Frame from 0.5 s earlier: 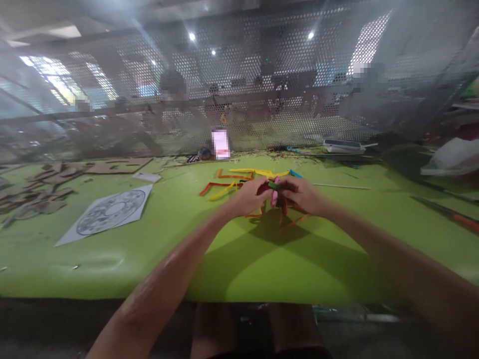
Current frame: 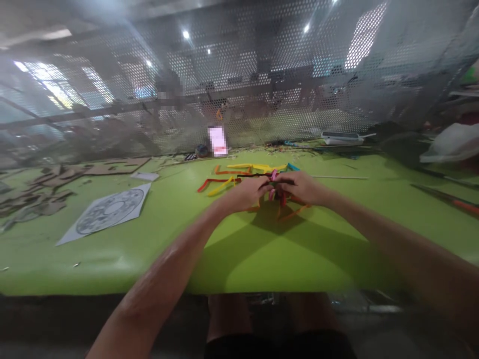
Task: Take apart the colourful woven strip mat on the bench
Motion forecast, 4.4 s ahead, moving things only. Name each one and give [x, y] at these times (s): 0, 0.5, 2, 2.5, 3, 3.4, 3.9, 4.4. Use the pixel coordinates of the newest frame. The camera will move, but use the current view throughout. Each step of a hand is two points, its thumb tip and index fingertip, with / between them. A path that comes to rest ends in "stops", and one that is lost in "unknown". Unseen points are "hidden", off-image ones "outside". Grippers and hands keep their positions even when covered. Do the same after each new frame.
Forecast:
red strip: hidden hidden [277, 174] [271, 176] [266, 177] [265, 174] [261, 171] [269, 165]
left hand: [272, 187]/[269, 192] [262, 184]/[262, 189] [270, 183]/[261, 190] [272, 183]/[260, 191] [270, 182]/[259, 193] [271, 184]/[264, 192] [265, 189]/[264, 181] [260, 183]/[265, 183]
right hand: [276, 186]/[270, 189] [276, 181]/[268, 181] [269, 189]/[275, 200] [274, 187]/[269, 191] [278, 176]/[281, 183] [271, 182]/[271, 186] [272, 181]/[272, 186] [275, 176]/[273, 176]

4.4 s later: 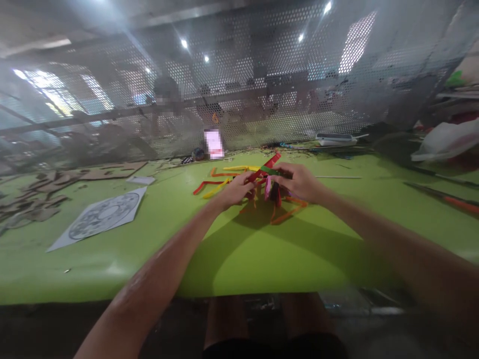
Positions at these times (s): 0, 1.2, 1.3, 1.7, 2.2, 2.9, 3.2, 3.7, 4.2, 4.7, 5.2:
green strip: [275, 173] [293, 190] [296, 199] [306, 211] stops
red strip: [265, 167] [257, 173] [258, 175] [268, 174] [272, 177] [274, 178] [267, 183] [268, 190] [270, 197] [267, 191] [263, 190]
left hand: [257, 185]/[261, 184] [248, 169]/[251, 173] [249, 167]/[253, 172] [252, 171]/[252, 169] unknown
right hand: [270, 177]/[269, 177] [276, 175]/[277, 164] [274, 179]/[275, 168] [276, 174]/[272, 175] [270, 183]/[268, 182] [270, 187]/[269, 186] [263, 188]/[270, 195] [265, 188]/[270, 194] [262, 187]/[269, 189] [263, 199]/[264, 199] [265, 192]/[259, 185]

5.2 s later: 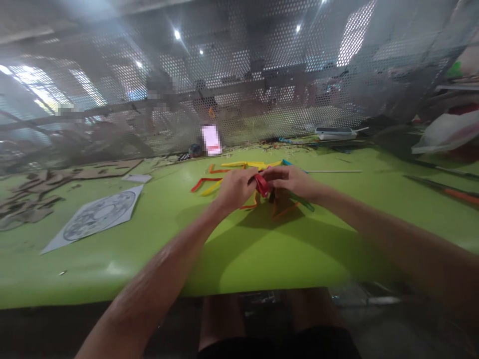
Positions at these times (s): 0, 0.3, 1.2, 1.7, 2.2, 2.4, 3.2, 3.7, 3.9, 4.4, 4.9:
right hand: [265, 187]/[258, 181] [259, 195]/[255, 184] [263, 188]/[262, 184] [267, 180]/[269, 183] [271, 184]/[272, 180] [269, 186]/[272, 182] [263, 181]/[264, 183] [262, 183]/[265, 185] [260, 188]/[267, 186] [264, 188]/[266, 184] [265, 182]/[265, 181]

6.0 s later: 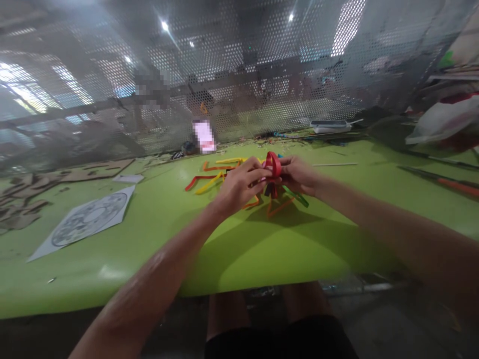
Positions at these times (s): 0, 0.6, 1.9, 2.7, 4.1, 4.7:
red strip: [274, 168] [270, 167] [272, 161] [269, 170] [270, 152] [274, 155]
left hand: [266, 180]/[272, 176] [270, 181]/[273, 181] [271, 171]/[270, 175] [261, 175]/[263, 179] [234, 157]/[236, 164] [224, 153]/[226, 163]
right hand: [264, 172]/[264, 170] [261, 171]/[261, 168] [275, 156]/[266, 162] [283, 170]/[281, 174] [274, 164]/[278, 163] [271, 165]/[278, 161]

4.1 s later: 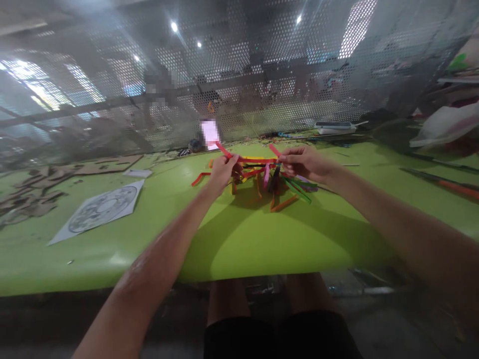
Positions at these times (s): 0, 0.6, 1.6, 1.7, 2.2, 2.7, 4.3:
red strip: [275, 152] [279, 154] [318, 149] [319, 148] [307, 156] [314, 155] hidden
left hand: [239, 155]/[242, 163] [230, 152]/[232, 161] [236, 167]/[238, 167] [231, 164]/[234, 165] [206, 161]/[206, 161] [225, 167]/[224, 165] [262, 172]/[257, 172]
right hand: [278, 162]/[282, 162] [275, 164]/[282, 160] [312, 153]/[308, 151] [312, 152]/[309, 150] [306, 160]/[300, 161] [313, 159]/[311, 162] unknown

